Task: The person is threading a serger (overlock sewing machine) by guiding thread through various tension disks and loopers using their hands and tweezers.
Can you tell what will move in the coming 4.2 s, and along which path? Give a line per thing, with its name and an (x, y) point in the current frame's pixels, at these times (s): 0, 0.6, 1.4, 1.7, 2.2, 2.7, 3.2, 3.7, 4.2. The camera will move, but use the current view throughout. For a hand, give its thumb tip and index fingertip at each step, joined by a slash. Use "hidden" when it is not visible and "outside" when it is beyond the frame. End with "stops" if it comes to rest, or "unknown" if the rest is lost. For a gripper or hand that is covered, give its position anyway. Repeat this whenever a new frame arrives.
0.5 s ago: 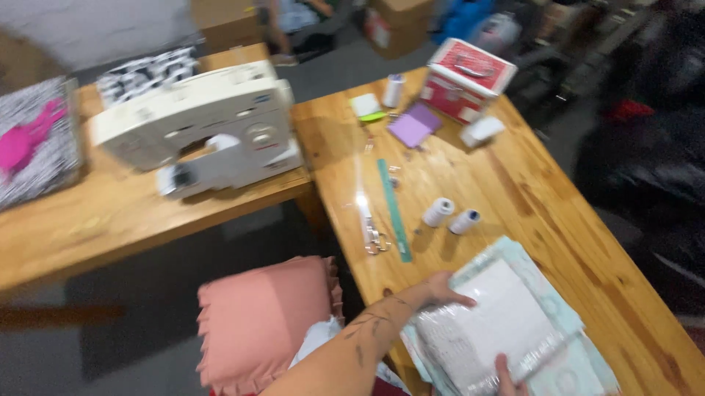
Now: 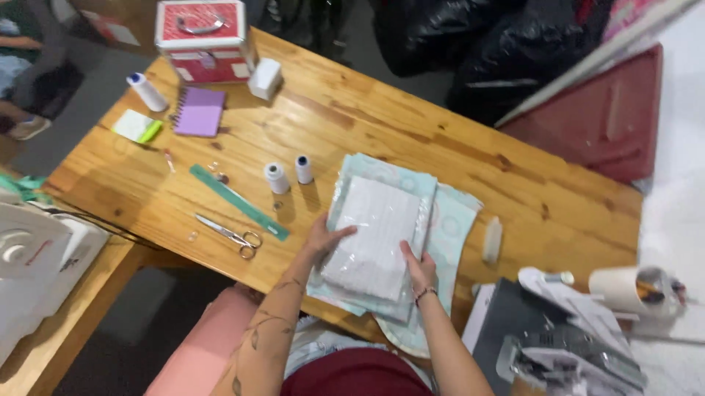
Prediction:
stack of folded mint fabric and plastic-wrapped white fabric: (372, 233) (375, 234) (373, 114) (335, 113) stops
large white thread cone: (277, 178) (277, 178) (277, 178) (277, 178) (277, 178) (286, 181) (292, 166) (251, 135) (249, 143)
slim white thread cone with blue core: (303, 169) (303, 169) (303, 169) (303, 169) (303, 169) (303, 169) (302, 154) (263, 124) (261, 130)
left hand: (361, 228)/(343, 219) (359, 217)/(347, 215) (368, 133)/(367, 132) (348, 134)/(337, 147) (335, 191)/(293, 188) (307, 184)/(293, 173) (305, 162)/(295, 152) (271, 130)/(257, 126) (275, 157)/(239, 149)
right hand: (402, 241)/(422, 254) (394, 245)/(408, 249) (457, 230)/(452, 228) (433, 256)/(430, 260) (393, 247)/(390, 247) (364, 250)/(364, 251) stops

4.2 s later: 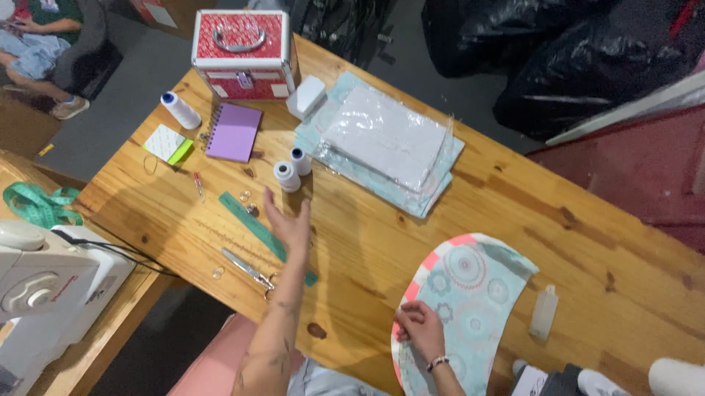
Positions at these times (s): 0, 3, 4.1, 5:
left hand: (309, 203)/(271, 190) outside outside outside/(445, 393)
right hand: (397, 311)/(400, 313) outside outside outside

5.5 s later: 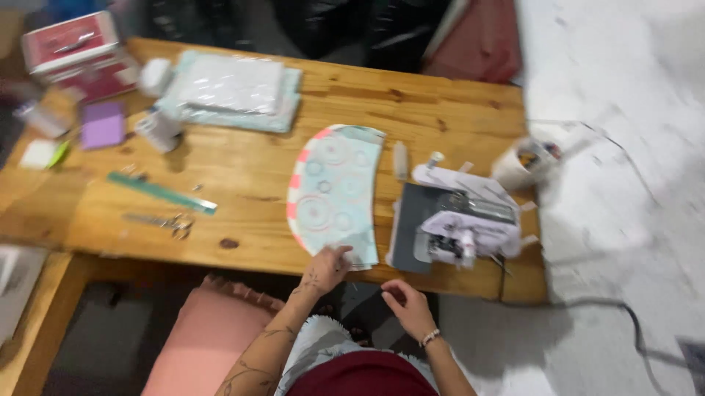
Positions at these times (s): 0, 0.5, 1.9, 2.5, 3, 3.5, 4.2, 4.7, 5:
large white thread cone: (155, 133) (155, 133) (163, 383) outside outside (278, 260) (429, 212) (471, 155) (471, 164)
left hand: (349, 263)/(351, 248) (275, 262)/(275, 258) (142, 390)/(161, 346) outside (188, 345)/(220, 377) (275, 201)/(291, 237) (442, 224)/(438, 175) (483, 174)/(485, 144) (470, 180)/(484, 155)
right hand: (385, 294)/(382, 290) (325, 314)/(324, 312) (191, 380)/(194, 352) outside (243, 395)/(242, 389) (300, 260)/(297, 260) (479, 190)/(477, 192) (525, 140)/(518, 142) (519, 149)/(515, 151)

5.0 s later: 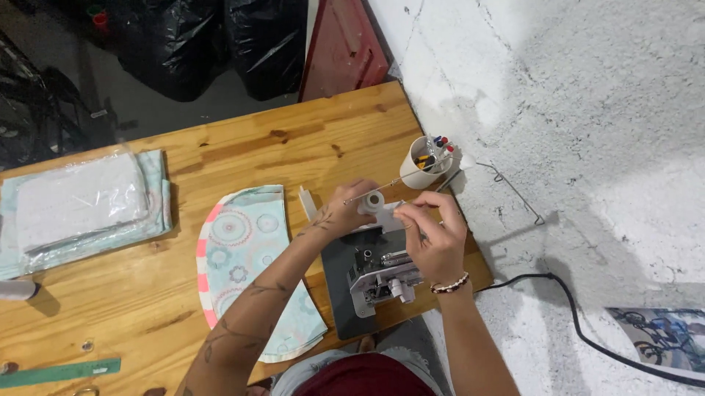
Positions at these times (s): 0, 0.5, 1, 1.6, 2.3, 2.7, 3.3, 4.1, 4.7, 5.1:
left hand: (377, 219)/(380, 190) (392, 205)/(392, 197) (379, 176)/(382, 172) (383, 174)/(386, 171) (384, 180)/(387, 159) (387, 242)/(383, 244) (412, 264)/(406, 248) (408, 263)/(402, 252) (420, 258)/(415, 248) (407, 253)/(407, 252)
right hand: (399, 207)/(397, 210) (391, 198)/(391, 199) (412, 195)/(411, 195) (420, 209)/(419, 208) (412, 199)/(413, 201) (447, 225)/(446, 228) (450, 236)/(449, 241) (426, 259)/(424, 262) (440, 255)/(438, 260) (439, 255)/(437, 261)

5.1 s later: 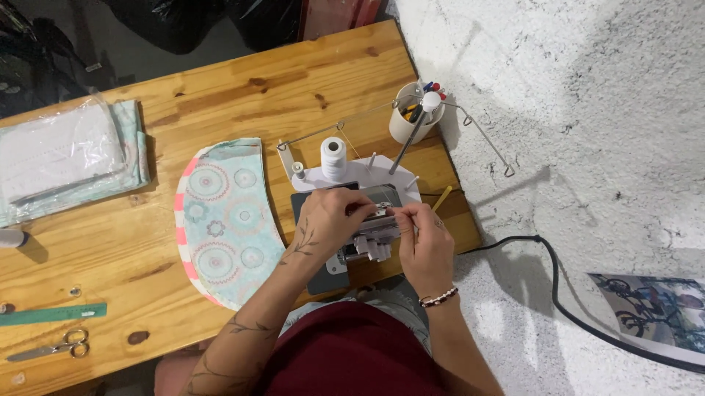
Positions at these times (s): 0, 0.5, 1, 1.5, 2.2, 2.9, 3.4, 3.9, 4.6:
left hand: (369, 209)/(369, 209) (376, 201)/(372, 207) (370, 204)/(365, 208) (372, 202)/(371, 205) (360, 194)/(354, 173) (397, 210)/(399, 197) (407, 209)/(418, 205) (402, 209)/(412, 206) (397, 219)/(407, 209)
right hand: (400, 211)/(398, 218) (393, 217)/(390, 225) (387, 220)/(384, 229) (394, 199)/(392, 212) (409, 177)/(406, 183) (418, 187)/(414, 192) (421, 205)/(417, 210) (412, 214)/(407, 218) (411, 214)/(411, 216)

